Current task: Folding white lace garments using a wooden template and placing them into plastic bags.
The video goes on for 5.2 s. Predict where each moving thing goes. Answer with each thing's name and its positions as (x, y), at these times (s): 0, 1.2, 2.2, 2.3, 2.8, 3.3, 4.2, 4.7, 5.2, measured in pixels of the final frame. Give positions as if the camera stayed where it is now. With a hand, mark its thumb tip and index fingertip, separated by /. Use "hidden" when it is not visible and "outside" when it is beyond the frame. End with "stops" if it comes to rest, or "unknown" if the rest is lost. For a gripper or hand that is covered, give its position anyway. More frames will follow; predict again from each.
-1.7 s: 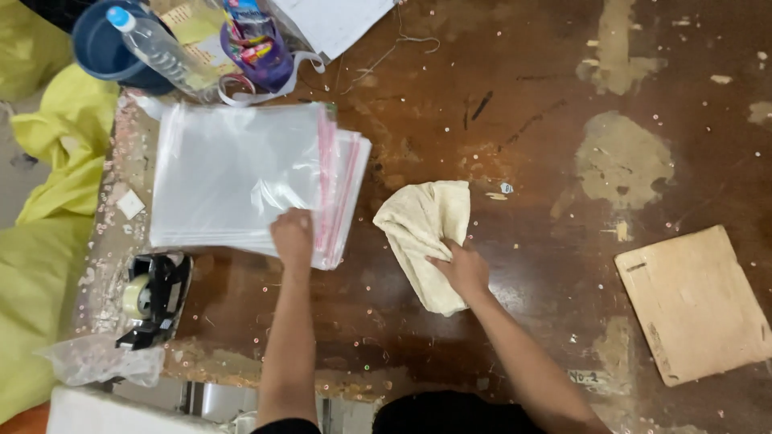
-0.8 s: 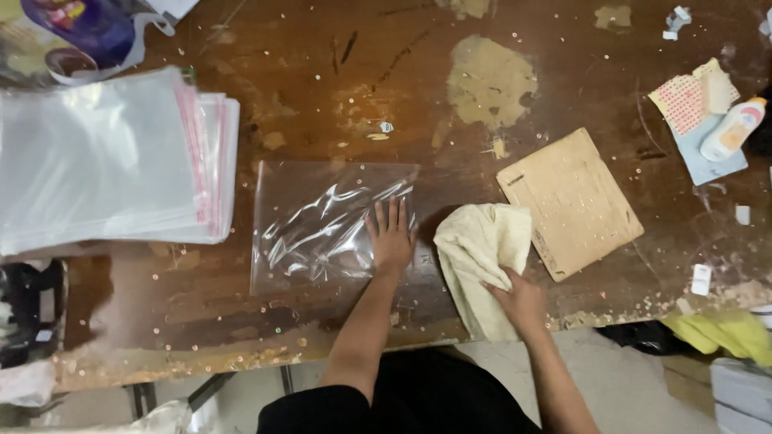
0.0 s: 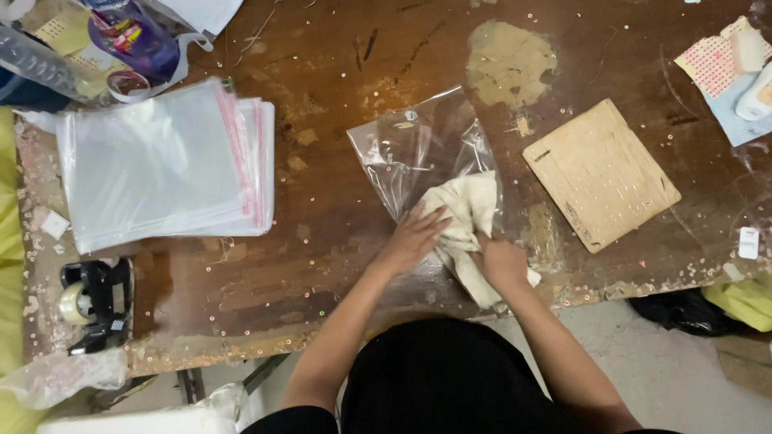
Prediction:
cream lace garment: (469, 233) (445, 204) (436, 205) (439, 203) (419, 190) (411, 208) (417, 202) (429, 209) (417, 219)
clear plastic bag: (426, 169) (426, 161) (443, 201) (446, 210) (425, 201) (409, 205) (416, 202) (427, 206) (415, 218)
left hand: (440, 238)/(456, 221) (415, 192)/(425, 192) (424, 225)/(436, 232) (433, 247)/(447, 255) (440, 275)/(443, 253) (440, 288)/(444, 276) (418, 195)/(407, 175) (412, 209)/(396, 186) (420, 224)/(409, 199)
right hand: (471, 258)/(473, 238) (439, 220)/(462, 208) (443, 224)/(452, 224) (442, 223)/(454, 223) (437, 233)/(451, 202) (414, 231)/(417, 201) (424, 241)/(444, 203) (434, 266)/(452, 219) (405, 313)/(402, 278)

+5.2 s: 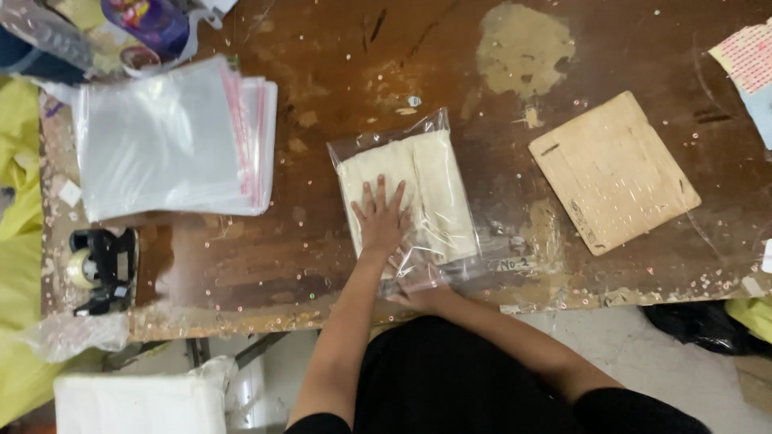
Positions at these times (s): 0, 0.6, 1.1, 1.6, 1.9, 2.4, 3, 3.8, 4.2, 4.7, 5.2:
cream lace garment: (408, 203) (397, 201) (397, 198) (429, 172) (437, 172) (427, 153) (419, 145) (416, 157) (413, 160) (412, 159) (409, 168)
clear plastic bag: (407, 201) (396, 198) (395, 198) (430, 172) (437, 172) (430, 159) (421, 153) (418, 168) (415, 170) (412, 168) (409, 175)
left hand: (409, 207)/(401, 181) (415, 206)/(410, 178) (369, 215)/(337, 206) (490, 235)/(487, 203) (459, 253)/(478, 224) (455, 231)/(468, 217) (403, 237)/(380, 207) (378, 248)/(380, 239) (376, 238)/(383, 243) (341, 225)/(349, 220) (344, 250)/(352, 243)
right hand: (390, 296)/(391, 261) (394, 267)/(396, 241) (396, 266)/(395, 240) (456, 233)/(450, 222) (465, 239)/(465, 235) (439, 205)/(427, 200) (459, 214)/(463, 211) (387, 257)/(381, 248) (386, 259)/(387, 255) (540, 391)/(540, 382) (471, 241)/(471, 238)

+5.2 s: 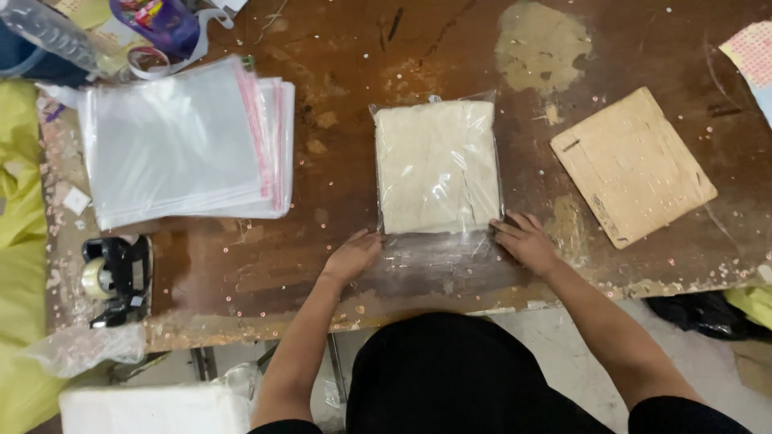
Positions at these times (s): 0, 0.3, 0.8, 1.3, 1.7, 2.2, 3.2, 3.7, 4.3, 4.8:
cream lace garment: (437, 168) (436, 183) (437, 182) (446, 192) (484, 91) hidden hidden hidden hidden hidden
clear plastic bag: (437, 175) (436, 186) (437, 182) (446, 192) (484, 90) hidden hidden hidden hidden hidden
left hand: (370, 252)/(378, 245) (373, 236)/(371, 237) (381, 224)/(377, 228) (503, 236)/(501, 229) (447, 229)/(449, 230) (448, 218)/(448, 218) outside outside outside outside
right hand: (501, 239)/(499, 236) (504, 235)/(502, 238) (451, 256)/(445, 228) (472, 236)/(468, 227) (498, 146)/(496, 125) (461, 188)/(459, 177) outside outside outside outside

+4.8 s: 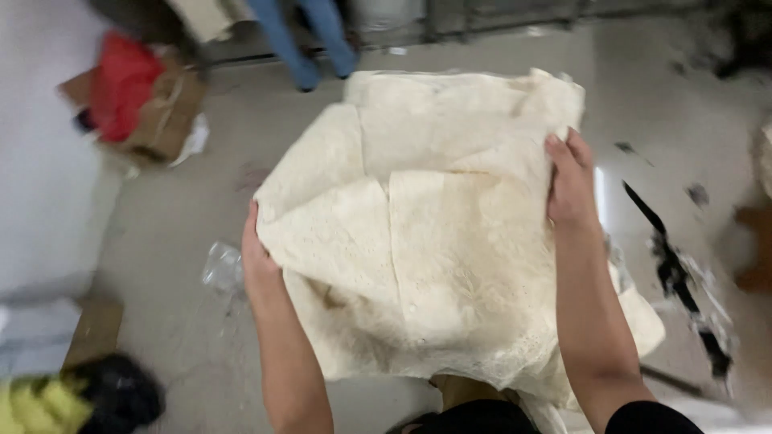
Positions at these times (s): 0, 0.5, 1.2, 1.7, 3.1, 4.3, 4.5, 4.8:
cream lace garment: (422, 247) outside hidden hidden outside outside outside outside
left hand: (261, 205)/(281, 196) outside unknown
right hand: (544, 139)/(543, 126) outside/(224, 406) outside unknown

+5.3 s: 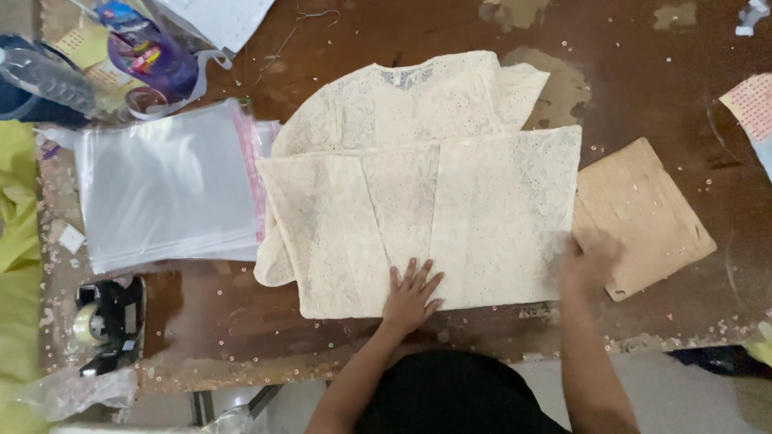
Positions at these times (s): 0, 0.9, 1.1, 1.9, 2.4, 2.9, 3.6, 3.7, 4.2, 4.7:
cream lace garment: (416, 193) (416, 193) (416, 193) (416, 193) (391, 196) (433, 200) (456, 194) (456, 194) (452, 189) (455, 187)
wooden template board: (637, 217) (563, 163) (433, 142) (407, 111) (417, 95) stops
left hand: (443, 303)/(443, 273) (438, 298)/(438, 269) (438, 297)/(436, 265) (385, 179)/(380, 158) (325, 308)/(297, 318) (400, 318)/(406, 307) (395, 313)/(394, 298) (393, 311)/(399, 300) (420, 302)/(423, 282) (431, 288)/(435, 268)
right hand: (566, 244)/(599, 244) (629, 144)/(639, 129) (467, 64)/(473, 54) (399, 159)/(407, 133) (276, 170)/(293, 133) (382, 152)/(381, 144) (431, 290)/(445, 277) (418, 297)/(438, 285) (379, 223)/(390, 209) (550, 164)/(567, 155)

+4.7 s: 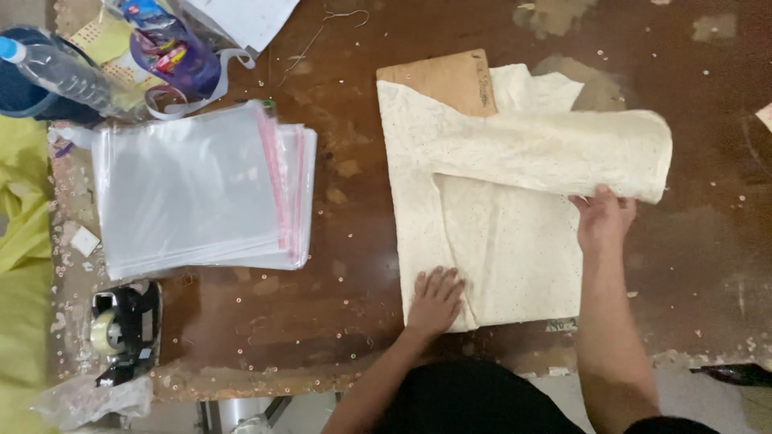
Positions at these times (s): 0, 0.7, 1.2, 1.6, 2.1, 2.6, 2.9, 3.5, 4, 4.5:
cream lace garment: (489, 199) (508, 217) (505, 200) (487, 199) (446, 216) (461, 196) (460, 200) (447, 219) (443, 220) (446, 197)
left hand: (461, 303)/(464, 281) (412, 279)/(412, 273) (564, 302)/(565, 281) (531, 317)/(521, 303) (468, 316)/(462, 298) (468, 292)/(461, 285) (464, 293)/(461, 289) (453, 311)/(454, 305) (401, 255)/(402, 249) (379, 92)/(356, 101)
right hand: (594, 181)/(611, 172) (496, 298)/(483, 287) (596, 168)/(627, 165) (496, 183)/(500, 174) (405, 206)/(406, 200) (582, 107)/(583, 108) (591, 111)/(592, 106) (402, 213)/(411, 192) (495, 250)/(497, 240) (438, 191)/(448, 168)

